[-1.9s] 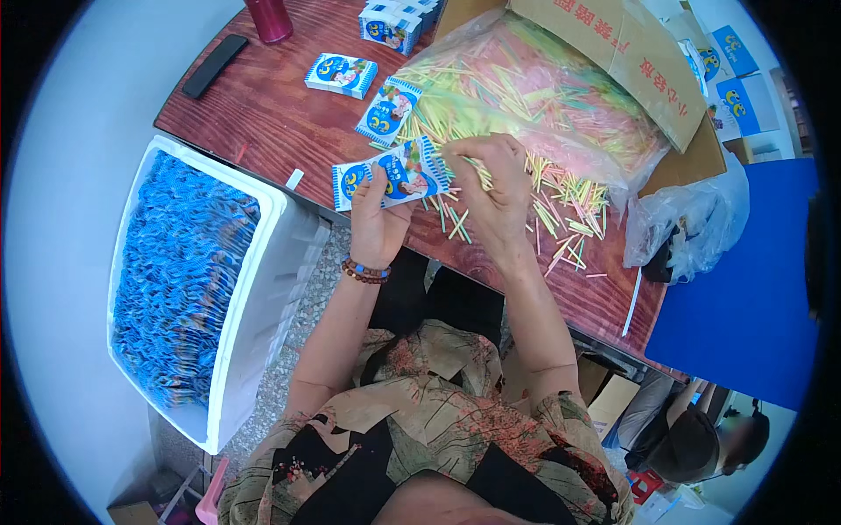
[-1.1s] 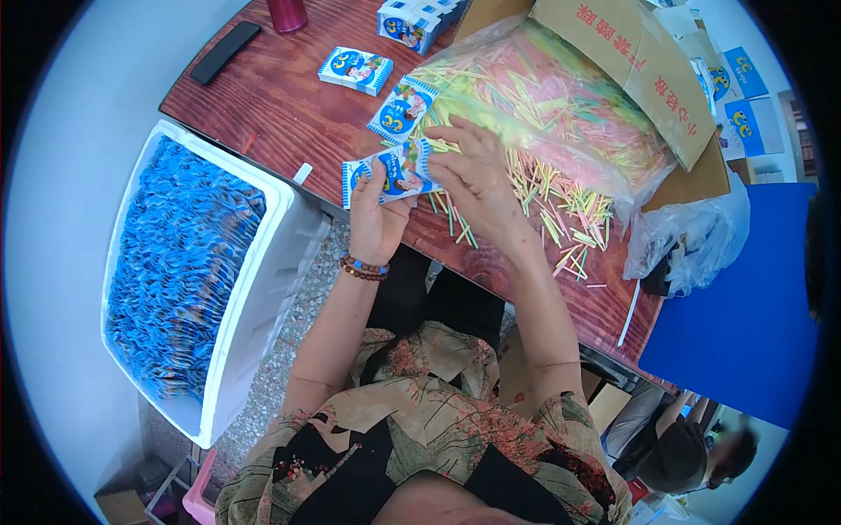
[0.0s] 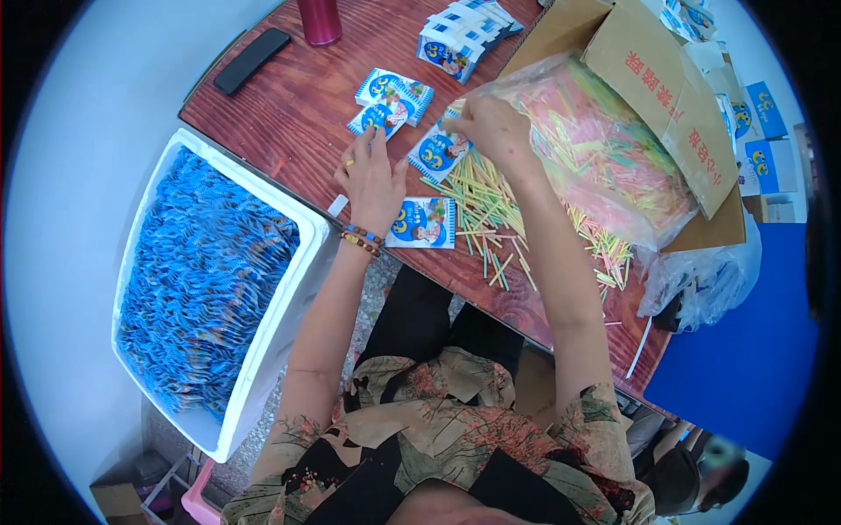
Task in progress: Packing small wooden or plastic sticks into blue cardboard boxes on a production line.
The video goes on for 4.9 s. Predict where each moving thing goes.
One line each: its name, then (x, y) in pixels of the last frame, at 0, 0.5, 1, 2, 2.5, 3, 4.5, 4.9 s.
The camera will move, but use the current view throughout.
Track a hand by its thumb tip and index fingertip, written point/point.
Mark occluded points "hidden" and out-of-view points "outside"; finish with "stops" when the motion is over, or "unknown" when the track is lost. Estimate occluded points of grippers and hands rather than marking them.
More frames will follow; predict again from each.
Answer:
blue and white candy packet: (439, 150) (418, 137) (392, 124) (407, 147) stops
blue and white candy packet: (420, 223) (420, 223) (420, 223) (419, 220) (423, 213) (450, 218) (443, 266) (449, 267)
left hand: (403, 163)/(380, 131) (393, 153)/(375, 125) (391, 109)/(377, 83) (399, 214)/(387, 194) (400, 207)/(394, 183) (430, 208)/(435, 197) (412, 249)/(426, 255) (418, 247)/(432, 251)
right hand: (452, 129)/(472, 124) (433, 117)/(446, 116) (406, 95)/(415, 69) (448, 233)/(462, 226) (449, 209)/(454, 202) (467, 227)/(462, 223) (511, 231)/(527, 203) (524, 204)/(525, 194)

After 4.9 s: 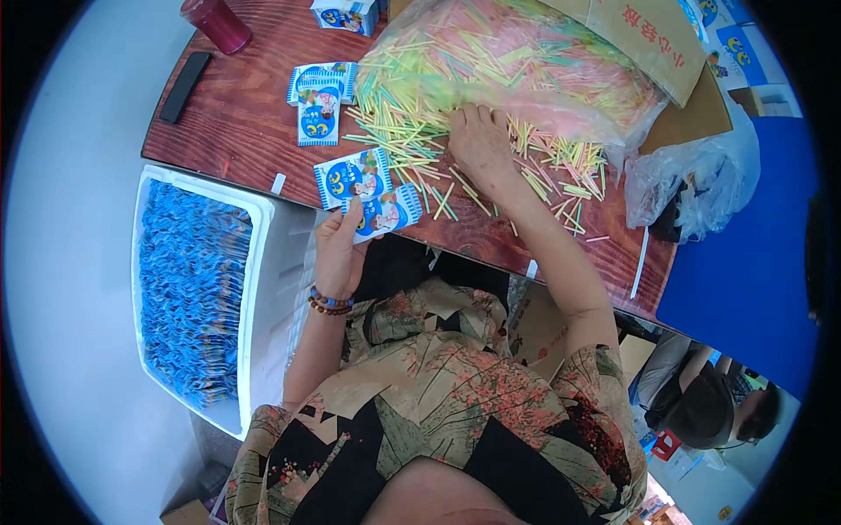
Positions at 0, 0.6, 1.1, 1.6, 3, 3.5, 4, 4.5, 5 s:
blue and white candy packet: (384, 213) (373, 161) (453, 90) (418, 82) (430, 129) (385, 122) (384, 132) (379, 140) (353, 138)
bunch of colored sticks: (477, 115) (474, 111) (458, 137) (463, 123) (478, 113) hidden hidden hidden hidden
thin colored stick: hidden hidden hidden hidden hidden hidden (451, 175) (403, 114) hidden
left hand: (351, 202)/(367, 202) (343, 161)/(363, 158) (425, 80)/(437, 84) (389, 95)/(417, 91) (392, 124)/(414, 114) (354, 125)/(375, 106) (354, 135)/(374, 116) (346, 141)/(369, 123) (335, 147)/(350, 127)
right hand: (460, 132)/(459, 122) (468, 117)/(466, 127) (447, 139)/(437, 136) (449, 123)/(443, 118) (479, 107)/(461, 84) (479, 138)/(471, 135) (466, 183)/(472, 183) (413, 120)/(410, 109) (370, 134)/(358, 122)

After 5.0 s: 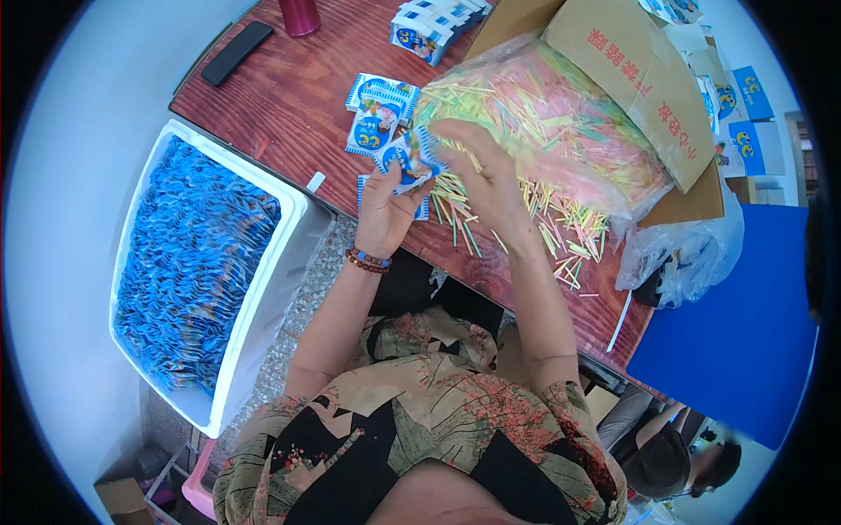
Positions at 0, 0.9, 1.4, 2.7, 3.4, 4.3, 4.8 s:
blue and white candy packet: (411, 159) (371, 131) stops
blue and white candy packet: (392, 198) (392, 198) (389, 184) (440, 223) (404, 224) (400, 221) (397, 219)
left hand: (389, 162)/(405, 148) (377, 181)/(360, 161) (371, 175)/(356, 162) (394, 203)/(408, 203) (363, 211)/(381, 213) (361, 209)/(374, 210) (356, 208)/(375, 210)
right hand: (435, 161)/(428, 147) (412, 175)/(421, 158) (415, 166)/(422, 161) (444, 244)/(453, 225) (462, 164)/(468, 153) (438, 144)/(463, 135) (474, 139)/(478, 135)

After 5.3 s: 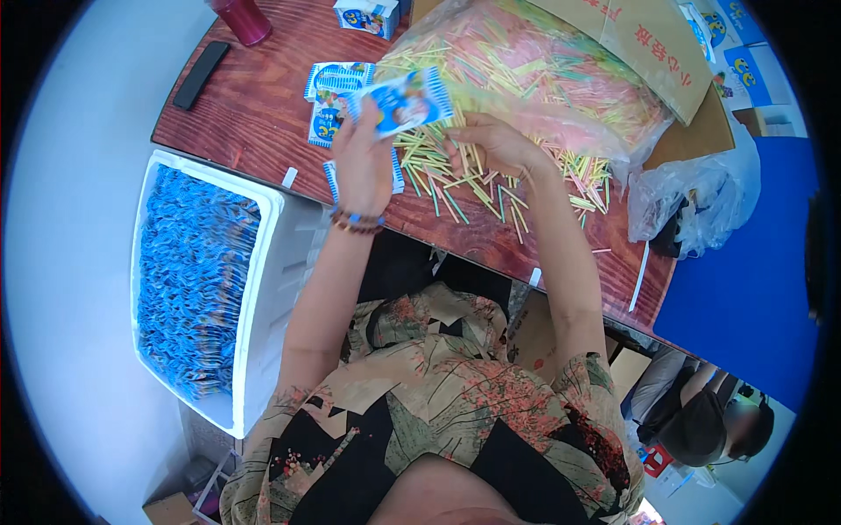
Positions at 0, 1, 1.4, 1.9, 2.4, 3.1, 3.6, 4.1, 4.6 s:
blue and white candy packet: (401, 102) (419, 85) (424, 88) (423, 118) (431, 129) (422, 114) (396, 109) (345, 124) (319, 129)
bunch of colored sticks: (461, 138) (457, 133) (460, 140) (525, 112) (497, 109) hidden hidden hidden hidden
left hand: (365, 100)/(383, 91) (381, 99)/(406, 96) (390, 99)/(410, 94) (388, 121)/(409, 112) (396, 124)/(419, 117) (391, 121)/(418, 104) (356, 114)/(384, 93) (345, 132)/(348, 122) (340, 163)/(317, 149)
right hand: (450, 130)/(443, 133) (438, 133)/(425, 144) (448, 134)/(431, 135) (523, 103)/(493, 82) (482, 99)/(459, 83) (433, 117)/(438, 68) (428, 109)/(429, 110) (367, 104)/(371, 115) (367, 104)/(371, 104)

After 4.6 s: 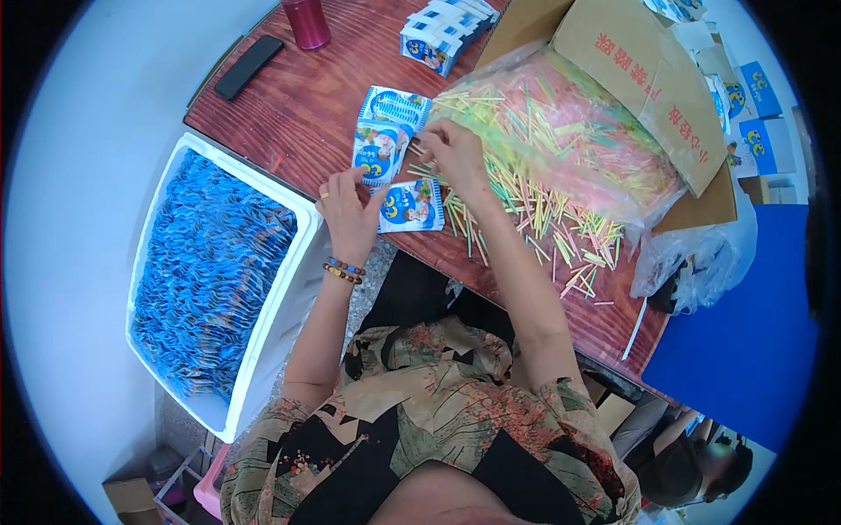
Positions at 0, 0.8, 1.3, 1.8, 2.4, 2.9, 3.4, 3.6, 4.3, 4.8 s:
blue and white candy packet: (410, 206) (419, 197) (440, 227) (438, 222) (421, 225) (421, 225) (477, 144) (526, 136) (486, 130) (485, 174)
bunch of colored sticks: hidden hidden hidden hidden hidden (509, 165) (508, 173) (500, 181) (507, 180) (577, 185)
left hand: (382, 190)/(363, 172) (398, 192)/(395, 177) (416, 219)/(420, 211) (405, 208)/(418, 211) (386, 214)/(400, 217) (387, 215)/(401, 214) (445, 135)/(456, 131) (495, 114)/(503, 123) (457, 134)/(474, 137) (451, 166)/(468, 167)
right hand: (420, 138)/(421, 138) (443, 187)/(441, 186) (458, 225)/(460, 230) (473, 244)/(478, 222) (487, 183)/(500, 168) (500, 175)/(502, 167) (501, 173)/(495, 179) (494, 185)/(490, 192) (498, 178)/(483, 174) (575, 175)/(553, 160)

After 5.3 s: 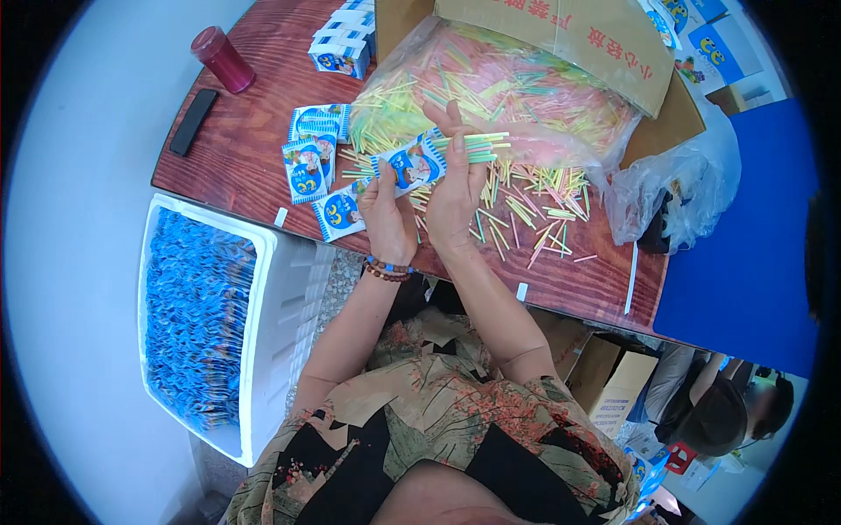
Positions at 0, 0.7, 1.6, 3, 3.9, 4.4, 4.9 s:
blue and white candy packet: (413, 163) (399, 150) (325, 171) (307, 179) stops
blue and white candy packet: (342, 211) (342, 211) (342, 211) (342, 211) (341, 207) (375, 227) (388, 235)
left hand: (381, 164)/(397, 161) (370, 167)/(396, 146) (316, 184)/(316, 170) (343, 221)/(323, 221) (327, 216)/(317, 215) (354, 229)/(359, 220) (365, 235)/(367, 225)
right hand: (458, 138)/(440, 124) (460, 123)/(433, 93) (332, 164)/(330, 163) (433, 173)/(442, 170) (376, 195)/(379, 192) (398, 231)/(392, 226) (407, 234)/(405, 236)

